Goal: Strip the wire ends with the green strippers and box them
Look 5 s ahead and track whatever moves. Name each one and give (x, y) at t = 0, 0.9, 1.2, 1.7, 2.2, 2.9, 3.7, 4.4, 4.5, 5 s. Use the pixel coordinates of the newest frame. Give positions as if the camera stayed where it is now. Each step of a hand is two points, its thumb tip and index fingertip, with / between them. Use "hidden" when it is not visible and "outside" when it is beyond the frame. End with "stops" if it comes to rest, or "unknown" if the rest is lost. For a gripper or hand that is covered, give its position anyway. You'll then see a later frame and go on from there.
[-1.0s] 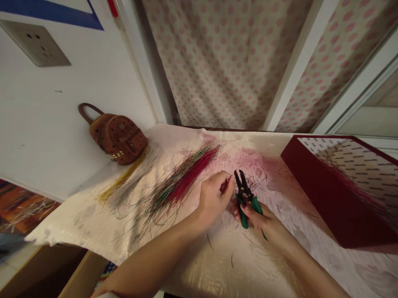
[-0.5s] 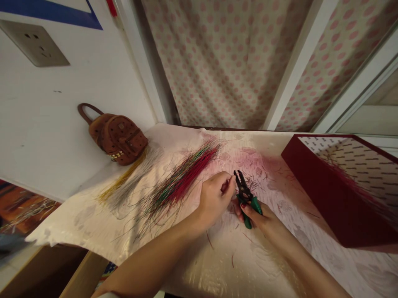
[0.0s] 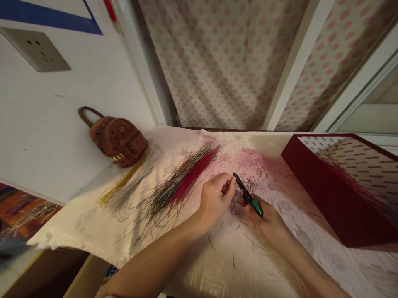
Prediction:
green-handled wire strippers: (247, 195) (258, 199) (257, 200) (270, 188) (262, 201) stops
thin red wire: (228, 184) (233, 189) (227, 187) (216, 183) (226, 192) (233, 196) (238, 197) (244, 191) (244, 192) (248, 193)
left hand: (235, 180)/(230, 192) (237, 178)/(239, 191) (234, 173)/(225, 188) (223, 168)/(215, 182) (231, 172)/(223, 185) (239, 181)/(233, 194) (246, 189)/(234, 200) (250, 193)/(250, 202) (249, 194)/(250, 200) (249, 193)/(253, 196)
right hand: (245, 204)/(246, 208) (253, 206)/(250, 204) (251, 206)/(254, 210) (266, 194)/(267, 201) (257, 203)/(262, 196) (255, 197)/(254, 200) (261, 198)/(252, 198) (258, 195)/(252, 197) (258, 194)/(253, 196) (261, 193)/(256, 195)

